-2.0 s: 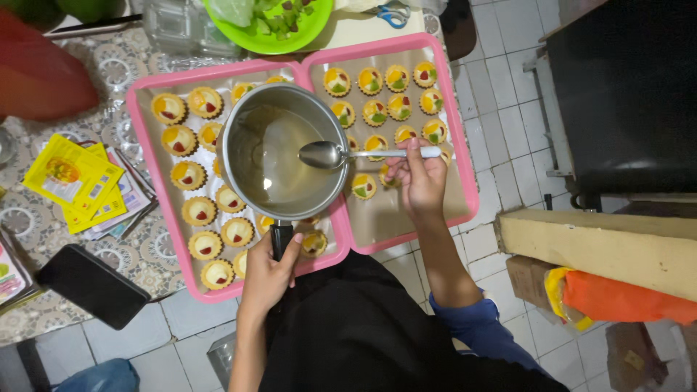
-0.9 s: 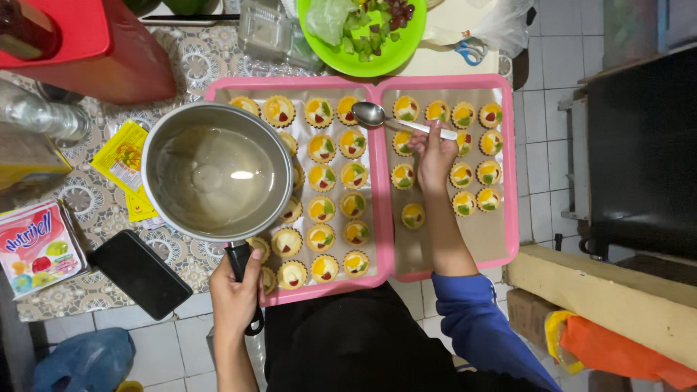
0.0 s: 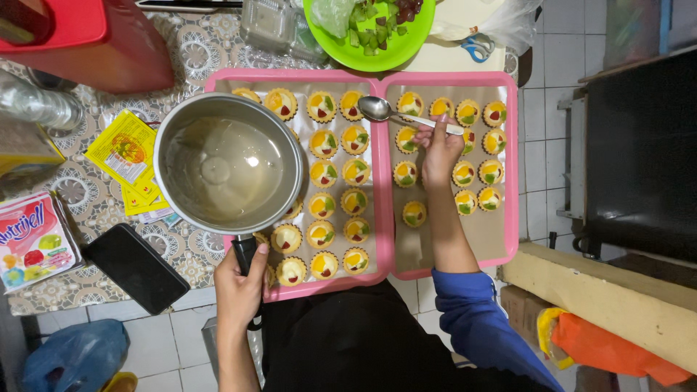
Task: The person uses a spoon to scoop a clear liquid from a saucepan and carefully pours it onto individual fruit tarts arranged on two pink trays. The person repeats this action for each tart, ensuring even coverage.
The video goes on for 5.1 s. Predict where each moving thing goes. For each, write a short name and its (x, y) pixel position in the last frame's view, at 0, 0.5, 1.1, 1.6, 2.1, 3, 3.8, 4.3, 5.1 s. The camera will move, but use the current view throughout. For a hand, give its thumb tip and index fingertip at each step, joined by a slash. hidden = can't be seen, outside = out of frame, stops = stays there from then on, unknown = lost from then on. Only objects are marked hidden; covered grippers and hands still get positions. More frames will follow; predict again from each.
metal saucepan with black handle: (229, 164) (228, 166) (236, 168) (240, 171) (279, 167) (291, 168) (242, 171) (242, 175) (247, 181)
metal spoon: (406, 117) (410, 128) (408, 143) (415, 140) (364, 170) (373, 177) (407, 181) (406, 197) (409, 203)
left hand: (265, 246)/(262, 270) (265, 247)/(262, 274) (269, 250)/(265, 273) (273, 253)/(266, 274) (299, 249)/(296, 267) (307, 253)/(304, 270) (274, 256)/(276, 273) (273, 259)/(275, 274) (276, 262)/(277, 280)
right hand: (444, 116)/(431, 119) (449, 127)/(437, 130) (441, 141)/(432, 143) (451, 140)/(438, 142) (396, 168)/(388, 169) (417, 171)/(403, 173) (446, 179)/(434, 181) (445, 193)/(434, 195) (446, 198)/(434, 199)

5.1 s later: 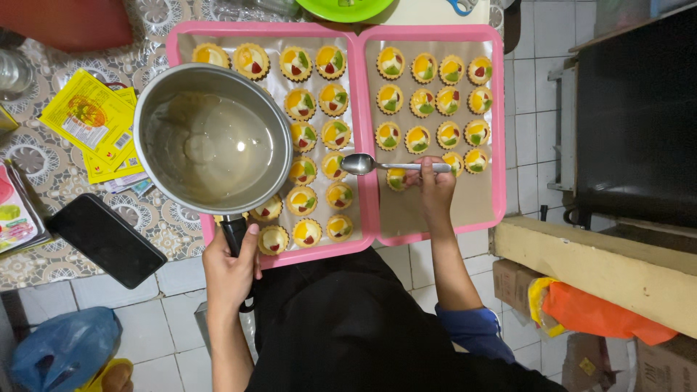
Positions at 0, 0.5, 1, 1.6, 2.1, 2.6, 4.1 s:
metal saucepan with black handle: (213, 139) (216, 138) (216, 140) (222, 140) (237, 141) (274, 135) (216, 140)
metal spoon: (392, 166) (390, 165) (393, 153) (386, 136) (394, 132) (333, 147) (388, 141)
left hand: (251, 225)/(252, 244) (253, 224)/(254, 243) (253, 227)/(254, 247) (255, 227)/(256, 246) (265, 227)/(264, 246) (290, 225)/(285, 242) (251, 226)/(253, 245)
right hand: (429, 158)/(417, 161) (423, 157)/(413, 160) (434, 148)/(422, 150) (417, 135)/(408, 137) (446, 135)/(428, 133) (375, 138)/(361, 141) (427, 137)/(416, 138)

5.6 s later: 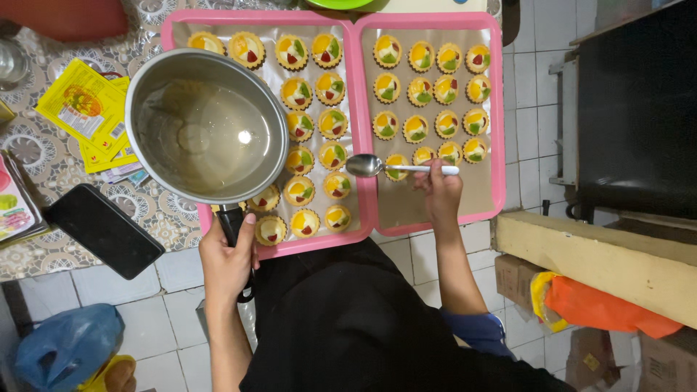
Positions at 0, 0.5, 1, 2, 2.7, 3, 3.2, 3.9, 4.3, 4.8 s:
metal saucepan with black handle: (207, 127) (213, 132) (222, 137) (272, 146) (254, 141) (227, 139) (221, 138) (221, 133) (228, 136) (251, 167)
metal spoon: (399, 167) (391, 182) (390, 183) (335, 159) (391, 166) (393, 180) (390, 180) (400, 196) (389, 225) (392, 223)
left hand: (248, 216)/(249, 234) (253, 220)/(255, 237) (260, 224)/(259, 245) (292, 231)/(288, 250) (278, 229)/(276, 247) (262, 228)/(261, 246) (260, 225)/(259, 244) (249, 224)/(246, 244) (236, 231)/(228, 250) (260, 254)/(255, 274)
right hand: (439, 160)/(427, 165) (423, 171)/(413, 177) (417, 177)/(409, 181) (371, 149)/(358, 152) (438, 159)/(425, 162) (430, 172)/(420, 174) (426, 172)/(416, 175) (439, 189)/(429, 192) (422, 224)/(412, 227) (423, 221)/(412, 224)

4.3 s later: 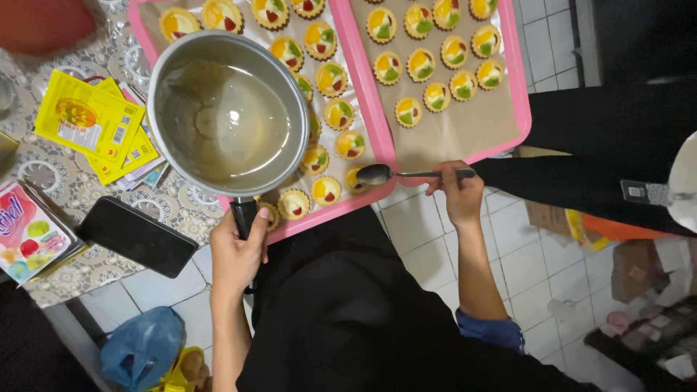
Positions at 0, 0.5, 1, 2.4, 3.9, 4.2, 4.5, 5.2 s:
metal saucepan with black handle: (229, 114) (260, 142) (291, 160) (242, 161) (261, 155) (247, 151) (210, 141) (165, 130)
metal spoon: (412, 174) (416, 170) (364, 161) (409, 164) (335, 149) (328, 141) (348, 122) (362, 126)
left hand: (261, 210)/(258, 230) (291, 228)/(290, 248) (320, 242)/(319, 260) (295, 234)/(299, 253) (296, 240)/(293, 259) (282, 237)/(279, 258) (248, 231)/(247, 251) (208, 223)/(208, 246)
right hand: (447, 165)/(436, 171) (449, 160)/(437, 167) (404, 149)/(389, 153) (446, 151)/(433, 154) (377, 131)/(363, 136) (380, 119)/(365, 125) (406, 111)/(389, 115) (402, 121)/(391, 123)

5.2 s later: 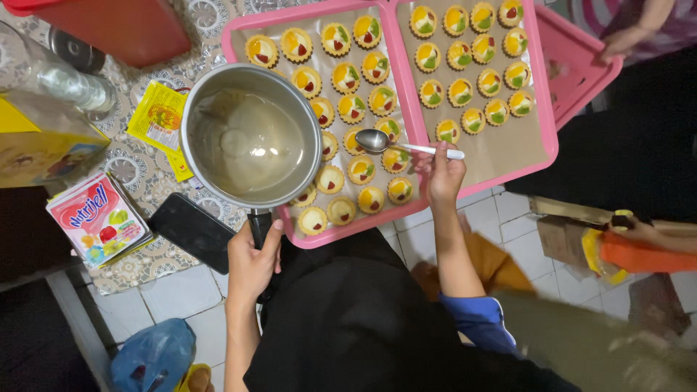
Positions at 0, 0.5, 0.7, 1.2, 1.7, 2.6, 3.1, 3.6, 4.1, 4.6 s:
metal saucepan with black handle: (252, 136) (252, 132) (254, 131) (264, 132) (297, 132) (296, 122) (279, 118) (256, 123) stops
metal spoon: (406, 146) (412, 144) (414, 143) (418, 138) (359, 140) (378, 123) (410, 110) (405, 111) (401, 88) (399, 79)
left hand: (277, 221)/(276, 242) (282, 217)/(282, 236) (285, 216)/(285, 235) (293, 215)/(291, 232) (316, 216)/(313, 231) (316, 208)/(312, 225) (306, 200)/(305, 217) (290, 204)/(289, 223) stops
right hand: (445, 143)/(433, 144) (447, 139)/(437, 141) (449, 138)/(439, 140) (456, 137)/(444, 139) (392, 131)/(379, 134) (421, 113)/(408, 117) (455, 108)/(442, 109) (444, 106)/(431, 108) (440, 85)/(428, 86) (435, 73)/(425, 76)

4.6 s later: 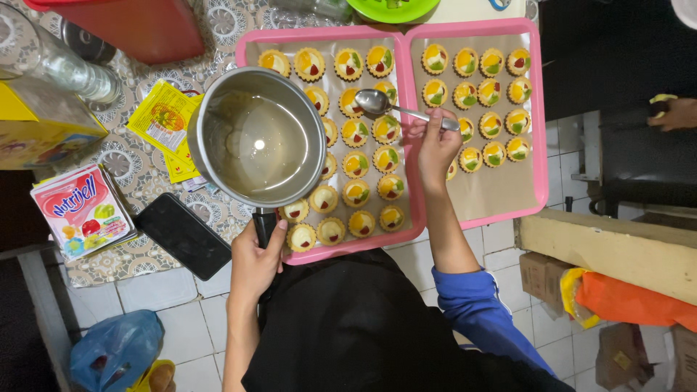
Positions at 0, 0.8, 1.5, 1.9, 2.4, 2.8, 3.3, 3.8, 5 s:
metal saucepan with black handle: (259, 137) (270, 135) (291, 131) (293, 129) (289, 124) (268, 123) (260, 125) (260, 128) (246, 136)
metal spoon: (404, 111) (410, 107) (350, 146) (366, 138) (386, 121) (403, 81) (400, 74) (402, 71) (363, 98)
left hand: (281, 222)/(279, 238) (288, 218)/(287, 232) (301, 215)/(296, 231) (302, 215)/(297, 231) (302, 209)/(297, 227) (287, 208)/(284, 225) (279, 209)/(277, 224) (280, 210)/(277, 226) (271, 221)/(268, 240)
right hand: (440, 111)/(429, 112) (454, 117)/(441, 114) (391, 143)/(377, 144) (404, 136)/(392, 137) (438, 122)/(425, 122) (445, 84)/(432, 85) (441, 71)/(428, 73) (444, 71)/(431, 72) (418, 91)/(403, 93)

